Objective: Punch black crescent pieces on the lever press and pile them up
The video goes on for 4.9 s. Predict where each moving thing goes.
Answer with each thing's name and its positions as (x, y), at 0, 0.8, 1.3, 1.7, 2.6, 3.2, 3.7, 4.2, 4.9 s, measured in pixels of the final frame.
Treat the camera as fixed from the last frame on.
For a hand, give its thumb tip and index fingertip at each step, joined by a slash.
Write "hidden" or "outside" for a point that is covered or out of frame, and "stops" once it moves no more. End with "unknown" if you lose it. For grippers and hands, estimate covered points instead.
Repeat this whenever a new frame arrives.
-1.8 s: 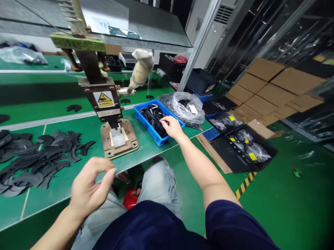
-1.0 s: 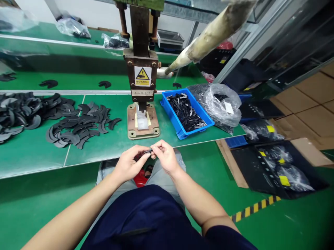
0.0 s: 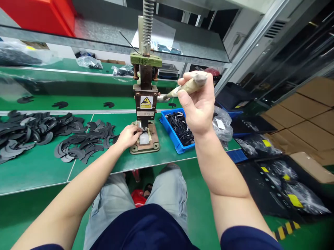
tape-wrapped press lever: (185, 87) (171, 125) (170, 123) stops
black crescent piece: (118, 138) (118, 138) (122, 136) (122, 137) (125, 145) (134, 127) (141, 128) (142, 127) (139, 130)
left hand: (141, 133)/(142, 133) (115, 134)/(113, 132) (123, 140)/(122, 135) (121, 142)/(120, 138) (124, 149)/(126, 144) (139, 132)/(135, 131) (145, 131)/(137, 131) (144, 131)/(141, 132) (133, 128)/(133, 128)
right hand: (183, 92)/(183, 72) (166, 141)/(169, 141) (166, 140)/(169, 141) (166, 140)/(170, 141) (166, 140)/(170, 141) (166, 141)/(169, 142) (166, 141)/(171, 141) (165, 141)/(170, 141) (165, 138)/(168, 140)

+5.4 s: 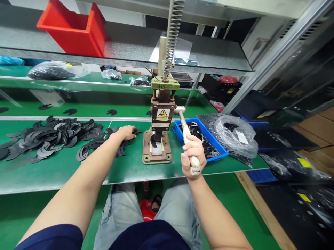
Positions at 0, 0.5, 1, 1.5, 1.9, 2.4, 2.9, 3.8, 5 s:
tape-wrapped press lever: (187, 135) (188, 135) (187, 135) (186, 134) (187, 134) (187, 134) (186, 134) (186, 135) (206, 101)
black crescent piece: (153, 141) (153, 141) (153, 141) (153, 141) (153, 141) (153, 141) (153, 141) (153, 141) (133, 161)
black crescent piece: (137, 132) (143, 136) (149, 134) (151, 138) (149, 138) (141, 138) (149, 139) (150, 139) (130, 159)
left hand: (136, 137)/(137, 130) (145, 130)/(145, 134) (152, 134)/(152, 136) (151, 135)/(152, 139) (150, 135)/(151, 138) (144, 137)/(138, 140) (154, 141)/(149, 142) (153, 141)/(147, 140) (132, 159)/(130, 161)
right hand: (182, 153)/(185, 155) (182, 153)/(185, 155) (183, 154)/(185, 155) (183, 153)/(185, 155) (183, 153)/(185, 155) (183, 154)/(185, 155) (183, 153)/(185, 155) (183, 153)/(185, 155) (180, 145)/(183, 137)

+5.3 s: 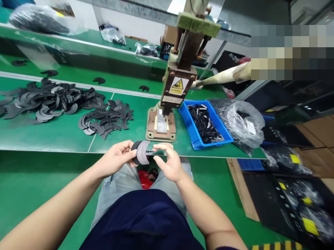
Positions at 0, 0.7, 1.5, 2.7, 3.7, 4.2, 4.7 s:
small black clip strip: (150, 152) (153, 164) (145, 162) (146, 166) (151, 171) (151, 170) hidden
black crescent piece: (143, 153) (147, 164) (151, 158) (153, 163) (157, 171) (153, 168) (149, 162)
black crescent piece: (136, 151) (139, 162) (138, 160) (138, 165) (144, 170) (142, 169) (141, 166)
left hand: (141, 151)/(135, 154) (145, 164)/(141, 164) (144, 161)/(145, 162) (143, 162)/(138, 167) (150, 167)/(142, 170) (149, 164)/(141, 170) (149, 168)/(144, 162)
right hand: (154, 157)/(154, 148) (152, 165)/(152, 163) (149, 163)/(146, 158) (147, 187)/(145, 163) (146, 175)/(149, 169) (145, 173)/(147, 169) (151, 171)/(148, 169)

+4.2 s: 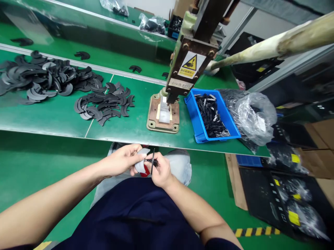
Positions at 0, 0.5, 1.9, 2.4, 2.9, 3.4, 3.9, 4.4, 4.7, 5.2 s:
black crescent piece: (153, 160) (150, 153) (172, 141) hidden hidden hidden hidden hidden hidden hidden
black crescent piece: (141, 160) (140, 156) (168, 140) hidden hidden hidden hidden hidden hidden hidden
small black clip strip: hidden hidden hidden hidden hidden hidden (222, 127) (209, 143) (190, 152) (181, 148)
left hand: (149, 155)/(140, 160) (149, 159)/(144, 153) (141, 134)/(137, 134) (141, 132)/(136, 134) (140, 133)/(135, 135) (141, 133)/(135, 135) (140, 134)/(134, 136) (166, 143)/(164, 136) (170, 150)/(172, 144) (163, 148)/(167, 148)
right hand: (145, 164)/(147, 160) (151, 162)/(148, 160) (180, 139)/(177, 138) (216, 77)/(215, 80) (210, 102)/(213, 99) (204, 123)/(208, 119) (213, 128)/(217, 125) (193, 141)/(195, 140) (176, 149)/(179, 149) (170, 149)/(173, 147)

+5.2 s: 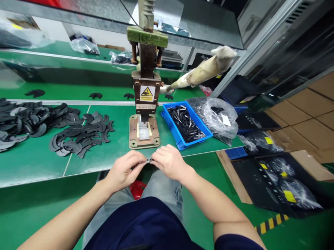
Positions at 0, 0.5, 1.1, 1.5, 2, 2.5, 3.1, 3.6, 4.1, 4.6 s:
tape-wrapped press lever: (201, 73) (199, 73) (175, 116) stops
small black clip strip: (149, 160) (142, 125) (140, 124) (144, 124) (144, 124) (144, 124) hidden hidden hidden hidden
black crescent piece: hidden hidden hidden (109, 124) (119, 125) (125, 122) (140, 120) (143, 122) (142, 123) (143, 125)
left hand: (143, 163)/(147, 163) (137, 127)/(141, 126) (135, 126)/(139, 125) (112, 130)/(111, 119) (121, 133)/(122, 122) (127, 127)/(121, 128) (144, 123)/(137, 125) (145, 124)/(140, 125) (146, 123)/(144, 123) (112, 128)/(114, 125)
right hand: (150, 163)/(155, 160) (192, 87)/(211, 45) (167, 142)/(174, 141) (168, 139)/(174, 140) (169, 138)/(176, 140) (169, 139)/(176, 140) (170, 139)/(175, 140) (169, 138)/(176, 142) (169, 138)/(176, 139) (168, 136)/(172, 136)

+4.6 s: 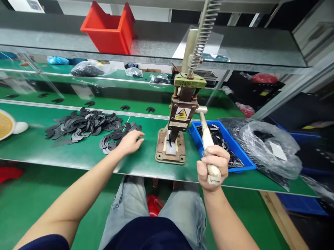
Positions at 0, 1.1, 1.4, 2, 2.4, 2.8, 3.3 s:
tape-wrapped press lever: (207, 140) (207, 139) (207, 139) (206, 139) (207, 139) (230, 121) (219, 99)
black crescent piece: (170, 141) (170, 141) (170, 141) (170, 141) (170, 141) (170, 141) (177, 165)
black crescent piece: hidden (150, 139) (155, 142) (164, 139) (164, 139) (164, 137) (175, 167)
left hand: (143, 140)/(145, 137) (149, 140)/(153, 137) (157, 139)/(153, 141) (167, 140)/(162, 140) (168, 140)/(162, 141) (169, 139)/(162, 142) (183, 172)/(169, 171)
right hand: (197, 160)/(202, 160) (198, 158)/(205, 160) (198, 158)/(204, 161) (198, 158)/(205, 160) (198, 157)/(205, 160) (222, 133)/(240, 113) (178, 175)/(177, 166)

